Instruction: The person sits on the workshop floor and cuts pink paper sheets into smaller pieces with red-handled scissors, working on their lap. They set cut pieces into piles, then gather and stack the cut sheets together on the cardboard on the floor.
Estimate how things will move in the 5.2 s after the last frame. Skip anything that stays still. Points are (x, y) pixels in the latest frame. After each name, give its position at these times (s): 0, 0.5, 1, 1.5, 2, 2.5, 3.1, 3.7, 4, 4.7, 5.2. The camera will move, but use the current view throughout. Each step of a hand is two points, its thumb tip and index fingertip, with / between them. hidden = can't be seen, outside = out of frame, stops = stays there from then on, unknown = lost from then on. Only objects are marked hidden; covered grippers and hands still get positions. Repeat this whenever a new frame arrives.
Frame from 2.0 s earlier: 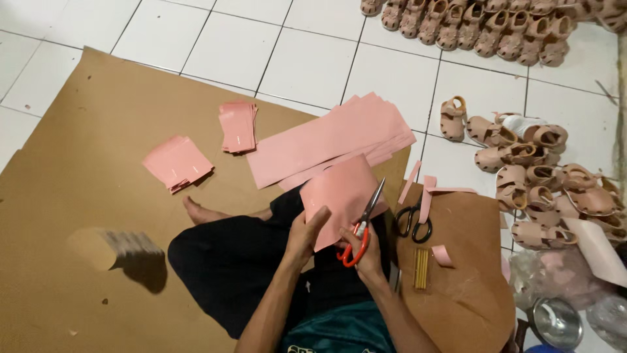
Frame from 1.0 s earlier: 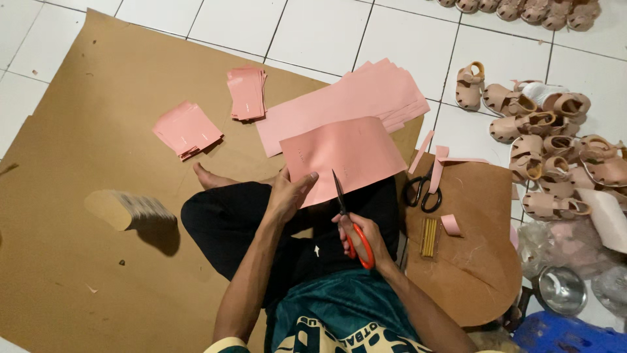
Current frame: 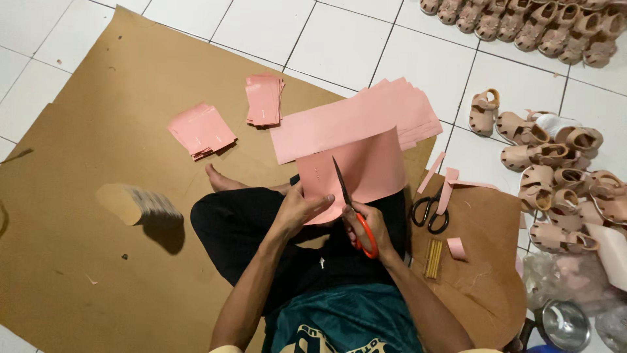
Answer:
red-handled scissors: (354, 213) (350, 200) (340, 213) (362, 213) (374, 239) (363, 233) (360, 234) (359, 217) (358, 211) (371, 212) (378, 206)
long pink paper sheet: (353, 173) (367, 166) (367, 166) (365, 168) (365, 174) (351, 168) (351, 173) (355, 180) (370, 167) (363, 165) (362, 166)
small pink paper piece: hidden (301, 183) (223, 136) (198, 129) stops
small pink paper piece: hidden hidden hidden hidden hidden hidden hidden hidden (324, 192) (263, 95) (264, 98)
left hand: (330, 197)/(328, 185) (300, 178)/(298, 182) (220, 141)/(209, 141) (335, 178)/(315, 167) (354, 184)/(345, 161) (337, 184)/(332, 162) (339, 195)/(334, 171) (342, 208)/(338, 183) (338, 209)/(335, 186) (263, 107)/(222, 84) (357, 179)/(350, 167)
right hand: (344, 206)/(345, 224) (344, 194)/(341, 207) (335, 205)/(331, 218) (362, 204)/(352, 215) (371, 230)/(365, 242) (356, 228)/(349, 234) (352, 228)/(352, 243) (351, 210)/(351, 227) (350, 203)/(353, 224) (371, 203)/(357, 206) (382, 196)/(369, 192)

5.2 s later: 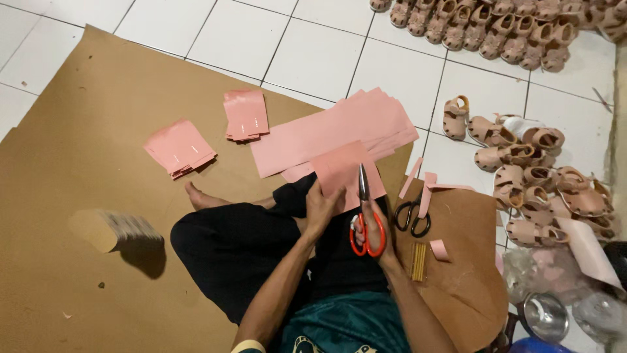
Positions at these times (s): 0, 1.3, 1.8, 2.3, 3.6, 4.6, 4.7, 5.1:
red-handled scissors: (365, 214) (354, 224) (360, 221) (362, 222) (378, 214) (368, 209) stops
long pink paper sheet: (347, 175) (323, 163) (336, 172) (342, 194) (356, 191) (246, 106) (245, 113) (245, 113)
left hand: (343, 188)/(335, 176) (314, 175)/(307, 157) (328, 186)/(322, 165) (337, 187)/(334, 176) (240, 160)/(226, 153) (233, 113)/(216, 113) (250, 136)/(235, 134) (280, 166)/(275, 158)
right hand: (368, 203)/(356, 200) (344, 222)/(345, 233) (350, 218)/(353, 234) (352, 219)/(355, 226) (384, 205)/(367, 201) (366, 199)/(352, 198) stops

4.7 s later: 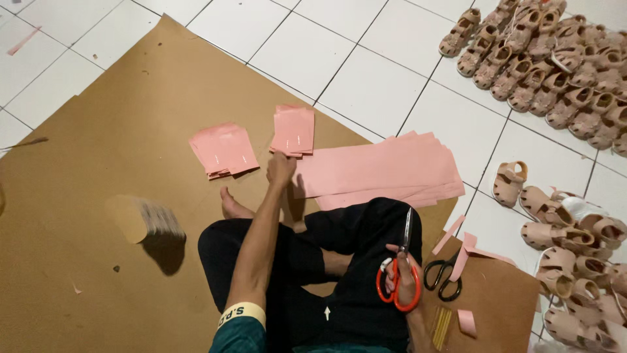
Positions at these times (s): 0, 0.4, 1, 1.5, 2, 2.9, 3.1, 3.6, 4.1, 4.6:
red-handled scissors: (403, 263) (400, 264) (408, 269) (417, 292) (380, 330) (373, 297) (371, 294) (366, 278) (369, 254) (376, 201)
long pink paper sheet: (370, 167) (369, 168) (465, 165) (410, 228) (378, 228) (364, 224) (364, 225) (360, 225) (392, 218) (391, 222)
small pink paper piece: hidden hidden hidden hidden hidden hidden hidden hidden (326, 244) (326, 182)
left hand: (295, 155)/(280, 149) (317, 191)/(313, 182) (459, 148)/(461, 140) (353, 229)/(352, 228) (356, 240)/(357, 229) (338, 242)/(339, 225) (338, 246)/(341, 230) (331, 251)/(336, 235) (330, 260)/(334, 240) (307, 205)/(309, 194)
right hand: (403, 254)/(388, 247) (400, 255)/(385, 248) (413, 261)/(396, 250) (420, 285)/(403, 275) (379, 324)/(367, 336) (369, 290)/(360, 301) (366, 288)/(358, 299) (362, 269)/(357, 289) (363, 245)/(357, 260) (353, 199)/(363, 193)

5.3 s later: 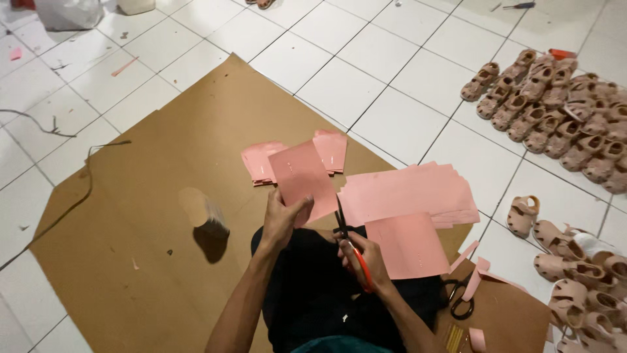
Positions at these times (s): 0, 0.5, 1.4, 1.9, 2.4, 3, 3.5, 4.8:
red-handled scissors: (351, 247) (375, 245) (376, 241) (381, 235) (383, 260) (411, 267) (412, 294) (390, 289)
long pink paper sheet: (407, 245) (407, 245) (407, 245) (407, 245) (407, 245) (404, 244) (397, 235) (401, 241)
small pink paper piece: (304, 181) (328, 173) (343, 194) (358, 213) (314, 208) (331, 154) stops
left hand: (311, 198)/(309, 193) (329, 189)/(325, 176) (347, 205)/(345, 191) (361, 216)/(358, 205) (309, 211)/(306, 207) (373, 225)/(363, 220) (376, 238)/(360, 215) (377, 252)/(375, 224)
right hand: (342, 242)/(336, 241) (366, 238)/(359, 232) (367, 235)/(364, 250) (374, 230)/(373, 244) (382, 250)/(372, 263) (408, 256)/(398, 255) (406, 287)/(400, 298) (385, 279)/(380, 295)

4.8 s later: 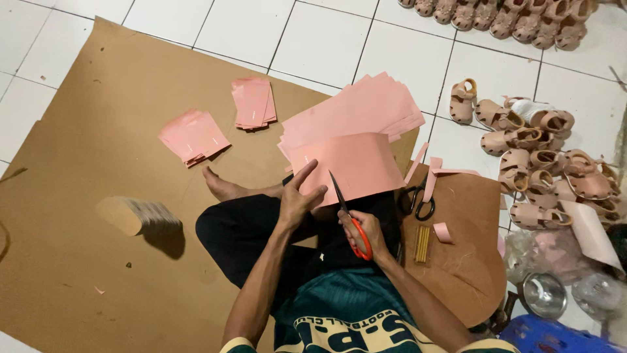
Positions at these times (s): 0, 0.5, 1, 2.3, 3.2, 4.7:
red-handled scissors: (349, 218) (347, 202) (354, 163) (374, 240) (356, 222) (377, 187)
long pink paper sheet: (347, 169) (349, 170) (368, 162) (345, 160) (344, 163) (366, 167)
small pink paper piece: hidden hidden (307, 179) (193, 135) stops
left hand: (325, 189)/(316, 161) (332, 200)/(324, 169) (294, 193)/(271, 164) (319, 171)/(319, 163) (333, 186)/(326, 160) (256, 110)/(212, 97)
right hand: (341, 211)/(342, 226) (339, 196)/(341, 211) (331, 169)/(340, 159) (365, 235)/(363, 245) (347, 216)/(349, 231) (377, 179)/(365, 176)

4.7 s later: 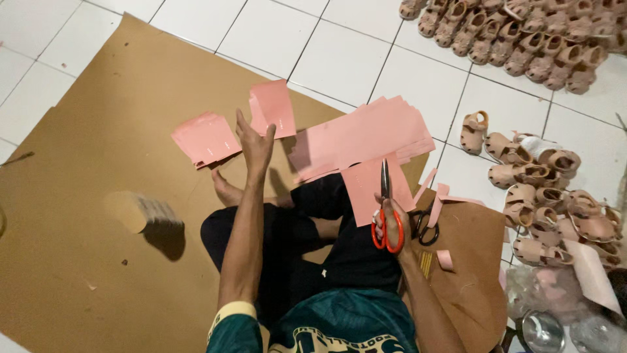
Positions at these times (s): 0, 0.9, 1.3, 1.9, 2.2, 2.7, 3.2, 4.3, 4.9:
red-handled scissors: (386, 210) (367, 234) (361, 220) (361, 218) (364, 218) (371, 228) (365, 225) (375, 212) (364, 205)
long pink paper sheet: (376, 188) (341, 153) (338, 154) (341, 159) (347, 166) (351, 195) (355, 181) (338, 171) (268, 103)
small pink paper piece: hidden hidden hidden hidden hidden hidden (270, 170) (204, 138) (204, 138)
left hand: (274, 121)/(233, 105) (323, 164)/(321, 154) (319, 165)/(317, 154) (325, 170)/(323, 162) (329, 176)/(328, 168) (349, 205)/(348, 192) (263, 173)/(257, 173) (335, 181)/(327, 163) (268, 108)/(250, 94)
right hand: (387, 202)/(374, 197) (357, 228)/(353, 227) (353, 216)/(346, 215) (352, 215)/(352, 226) (354, 215)/(359, 232) (363, 221)/(363, 236) (361, 217)/(357, 230) (375, 201)/(362, 201) (362, 195)/(351, 199)

